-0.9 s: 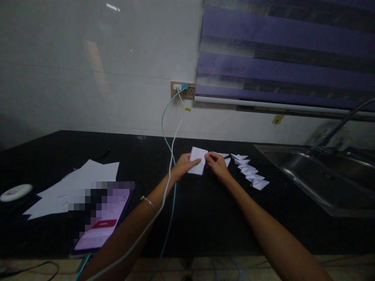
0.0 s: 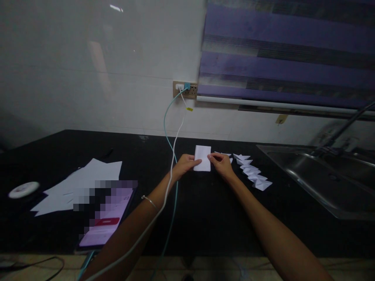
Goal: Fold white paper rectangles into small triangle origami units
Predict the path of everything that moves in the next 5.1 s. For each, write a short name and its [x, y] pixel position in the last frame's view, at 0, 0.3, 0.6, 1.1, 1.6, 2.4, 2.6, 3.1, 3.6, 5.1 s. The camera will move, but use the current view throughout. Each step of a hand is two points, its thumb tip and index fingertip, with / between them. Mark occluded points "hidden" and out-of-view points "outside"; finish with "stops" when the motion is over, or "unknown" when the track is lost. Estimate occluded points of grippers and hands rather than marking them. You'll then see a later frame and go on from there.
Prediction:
left hand: [204, 160]/[204, 162] [204, 158]/[202, 168] [202, 156]/[196, 172] [201, 156]/[198, 170] [199, 153]/[196, 165] [194, 150]/[195, 158] [194, 149]/[195, 157] [198, 158]/[200, 157] [191, 146]/[200, 155] [205, 161]/[205, 165]

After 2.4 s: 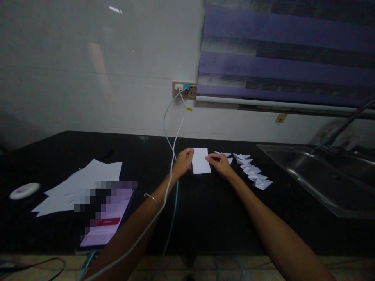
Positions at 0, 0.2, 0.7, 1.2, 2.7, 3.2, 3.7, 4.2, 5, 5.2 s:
white origami paper: [201, 161] [200, 160] [202, 157] [202, 160] [201, 162] [203, 163] [205, 162] [206, 160] stops
left hand: [194, 149]/[195, 158] [194, 149]/[195, 157] [198, 158]/[200, 157] [191, 146]/[200, 155] [205, 161]/[205, 165] [203, 158]/[204, 166] [202, 156]/[203, 169] [204, 159]/[201, 168] [203, 162]/[204, 151] [203, 163]/[204, 157]
right hand: [206, 158]/[205, 160] [206, 158]/[204, 160] [208, 155]/[206, 155] [208, 156]/[206, 154] [205, 158]/[204, 156] [206, 158]/[205, 158] [208, 155]/[207, 157] [209, 154]/[208, 154] stops

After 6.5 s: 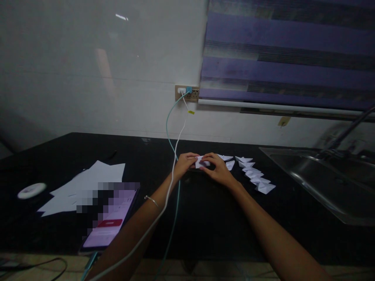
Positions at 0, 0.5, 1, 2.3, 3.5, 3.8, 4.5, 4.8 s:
left hand: [200, 159]/[201, 157] [201, 159]/[202, 157] [200, 159]/[202, 156] [204, 159]/[205, 155] [204, 160]/[205, 158] [207, 162]/[209, 163] [210, 167]/[209, 170] [209, 165]/[205, 171]
right hand: [202, 168]/[200, 161] [201, 171]/[199, 161] [204, 165]/[202, 160] [209, 156]/[208, 157] [208, 158]/[210, 155] stops

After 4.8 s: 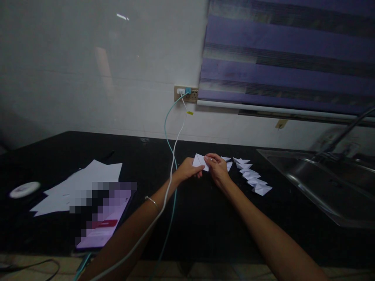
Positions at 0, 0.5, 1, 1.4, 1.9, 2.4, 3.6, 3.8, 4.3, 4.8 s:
white origami paper: [200, 162] [203, 156] [202, 156] [203, 155] [200, 154] stops
left hand: [206, 166]/[202, 172] [201, 159]/[200, 163] [200, 160]/[200, 162] [199, 156]/[200, 156] [199, 155]/[198, 156] [198, 157]/[193, 148] [200, 157]/[195, 149] [200, 156]/[198, 153] [202, 157]/[200, 168] [200, 154]/[202, 164]

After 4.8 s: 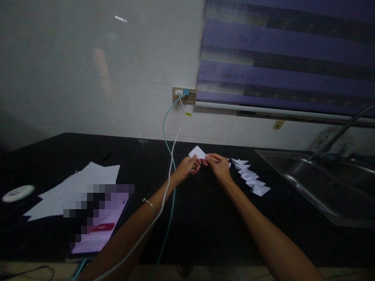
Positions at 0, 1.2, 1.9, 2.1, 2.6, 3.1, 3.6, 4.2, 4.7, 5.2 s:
white origami paper: [197, 153] [195, 153] [195, 154] [195, 155] [194, 157] [194, 158] [194, 160] [198, 159] stops
left hand: [198, 155]/[200, 165] [195, 152]/[196, 164] [197, 154]/[196, 164] [196, 154]/[198, 161] [196, 154]/[198, 158] [198, 157]/[197, 160] [199, 161]/[198, 160] [200, 159]/[198, 161] [202, 160]/[199, 167] [203, 162]/[198, 171]
right hand: [206, 157]/[205, 156] [201, 162]/[202, 154] [202, 161]/[200, 155] [202, 161]/[199, 156] [201, 161]/[199, 157] [200, 162]/[198, 161] [200, 165]/[200, 162] [201, 163]/[202, 160] [202, 160]/[204, 160] [203, 160]/[202, 152]

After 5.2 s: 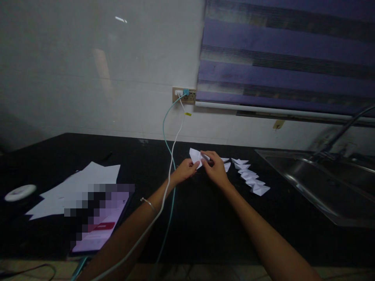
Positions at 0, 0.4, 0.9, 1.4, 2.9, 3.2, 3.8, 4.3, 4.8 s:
left hand: [202, 162]/[197, 170] [201, 164]/[197, 172] [202, 164]/[198, 171] [201, 162]/[197, 172] [199, 158]/[198, 163] [196, 155]/[196, 162] [191, 150]/[193, 159] [198, 155]/[196, 162] [200, 161]/[198, 167]
right hand: [203, 160]/[201, 151] [205, 160]/[204, 156] [206, 160]/[206, 159] [202, 161]/[201, 161] [201, 161]/[202, 162] [201, 161]/[201, 161] [201, 161]/[202, 161] [205, 156]/[207, 154] [206, 156]/[208, 157]

